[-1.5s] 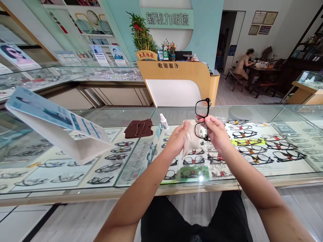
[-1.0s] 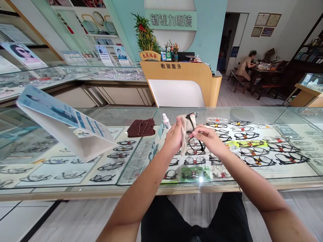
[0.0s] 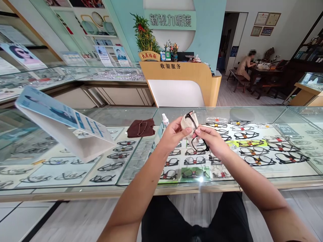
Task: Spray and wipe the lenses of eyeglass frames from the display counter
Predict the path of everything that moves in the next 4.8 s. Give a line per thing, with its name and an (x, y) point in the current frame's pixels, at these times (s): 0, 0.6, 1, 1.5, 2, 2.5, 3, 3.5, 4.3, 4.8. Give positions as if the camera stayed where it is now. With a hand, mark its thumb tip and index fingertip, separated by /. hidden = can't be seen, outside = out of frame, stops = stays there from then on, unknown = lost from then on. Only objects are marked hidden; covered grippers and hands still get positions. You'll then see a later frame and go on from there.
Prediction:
black-framed eyeglasses: (196, 131) (196, 131) (191, 135) (198, 128) (202, 127) (205, 133) (204, 132) (207, 78) (206, 75) (207, 73)
beige cleaning cloth: (188, 125) (188, 125) (183, 135) (179, 132) (184, 136) (183, 139) (181, 142) (179, 146) stops
left hand: (194, 128)/(192, 121) (193, 126)/(192, 124) (184, 117)/(185, 127) (172, 110)/(179, 119) (189, 128)/(188, 126) (202, 135)/(194, 116) (199, 133)/(189, 117) (205, 95)/(170, 64) (196, 85)/(177, 63) (194, 82)/(174, 65)
right hand: (194, 128)/(193, 138) (195, 128)/(193, 138) (188, 135)/(187, 144) (202, 124)/(199, 131) (204, 124)/(202, 132) (202, 134)/(204, 140) (208, 126)/(206, 130) (222, 98)/(231, 63) (226, 86)/(234, 66) (227, 86)/(233, 61)

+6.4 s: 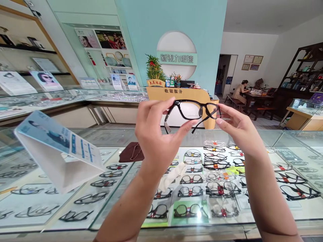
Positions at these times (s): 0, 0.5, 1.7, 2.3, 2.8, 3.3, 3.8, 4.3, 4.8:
black-framed eyeglasses: (196, 111) (200, 106) (198, 107) (196, 110) (201, 106) (199, 104) (194, 107) (191, 110) (197, 111)
left hand: (197, 124)/(176, 99) (188, 116)/(175, 99) (187, 115)/(174, 102) (196, 120)/(176, 102) (186, 113)/(177, 98) (191, 120)/(169, 94) (190, 118)/(168, 92) (191, 118)/(160, 99) (197, 125)/(163, 98)
right hand: (214, 119)/(212, 103) (215, 115)/(223, 96) (214, 116)/(218, 99) (214, 119)/(214, 103) (213, 116)/(223, 97) (216, 116)/(225, 90) (205, 124)/(217, 96) (216, 111)/(213, 101) (229, 110)/(224, 102)

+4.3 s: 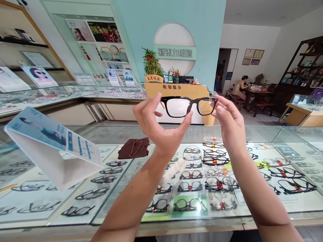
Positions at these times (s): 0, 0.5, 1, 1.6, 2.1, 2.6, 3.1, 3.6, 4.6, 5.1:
black-framed eyeglasses: (190, 106) (195, 107) (195, 108) (196, 109) (198, 110) (195, 109) (193, 110) (204, 120) (243, 126) (270, 147)
left hand: (190, 114)/(157, 94) (196, 121)/(160, 93) (197, 121)/(159, 92) (192, 120)/(162, 93) (201, 123)/(164, 94) (200, 123)/(164, 93) (195, 110)/(167, 101) (192, 104)/(196, 111) (196, 121)/(190, 125) (186, 120)/(182, 122)
right hand: (216, 107)/(213, 96) (229, 105)/(223, 97) (229, 105)/(224, 100) (230, 103)/(221, 101) (231, 104)/(226, 102) (226, 103)/(221, 104) (220, 107)/(220, 111) (198, 126)/(192, 107) (230, 131)/(234, 124) (273, 148)/(272, 148)

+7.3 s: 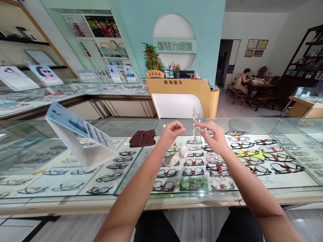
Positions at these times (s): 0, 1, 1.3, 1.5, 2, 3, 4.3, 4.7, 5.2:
clear-framed eyeglasses: (196, 124) (195, 134) (193, 134) (193, 134) (194, 136) (203, 128) (211, 121) (212, 120) (219, 119)
left hand: (187, 130)/(182, 130) (189, 137)/(184, 138) (191, 132)/(186, 138) (194, 134)/(189, 135) (193, 138)/(189, 140) (176, 124)/(172, 131) (185, 131)/(182, 131) (160, 123)/(157, 125) (166, 126)/(159, 125)
right hand: (200, 129)/(193, 127) (199, 131)/(196, 135) (197, 133)/(193, 135) (197, 133)/(193, 134) (195, 137)/(196, 137) (206, 129)/(208, 130) (213, 121)/(213, 123) (214, 121)/(215, 122) (221, 118)/(221, 121)

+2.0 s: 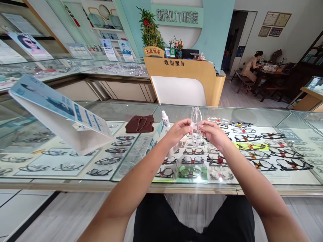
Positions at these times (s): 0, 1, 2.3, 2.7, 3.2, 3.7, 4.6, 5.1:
clear-framed eyeglasses: (196, 126) (208, 117) (217, 109) (219, 108) (227, 108) (219, 110) (200, 119) (197, 120)
small white spray bottle: (165, 119) (165, 119) (165, 119) (165, 119) (165, 120) (168, 116) (179, 125) (181, 125)
left hand: (195, 128)/(191, 129) (176, 110)/(172, 118) (186, 119)/(183, 119) (159, 109)/(156, 110) (166, 113)/(158, 111) (177, 115)/(172, 116) (180, 113)/(183, 129) (180, 112)/(184, 130)
right hand: (198, 127)/(198, 126) (212, 118)/(213, 120) (220, 110)/(219, 112) (221, 110)/(221, 111) (230, 106)/(228, 110) (219, 112)/(221, 115) (201, 123)/(201, 126) (198, 125)/(199, 128)

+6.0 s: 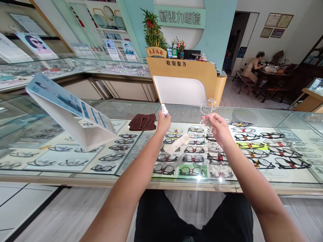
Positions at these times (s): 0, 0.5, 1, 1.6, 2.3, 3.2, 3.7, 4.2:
beige cleaning cloth: (177, 144) (177, 144) (177, 144) (178, 144) (183, 134) (193, 127) (195, 125) (204, 127)
clear-framed eyeglasses: (207, 116) (207, 115) (207, 115) (206, 115) (206, 115) (202, 118) (201, 120) (207, 119)
left hand: (171, 115)/(167, 112) (168, 119)/(166, 115) (174, 114)/(172, 110) (187, 137)/(185, 138) (184, 122)/(183, 126) (184, 111)/(181, 117) (182, 112)/(179, 117) (194, 118)/(191, 119)
right hand: (209, 115)/(209, 120) (208, 115)/(208, 120) (208, 114)/(209, 119) (208, 115)/(208, 120) (207, 116)/(208, 121) (206, 119)/(206, 123) (202, 121)/(202, 123) (206, 118)/(207, 121)

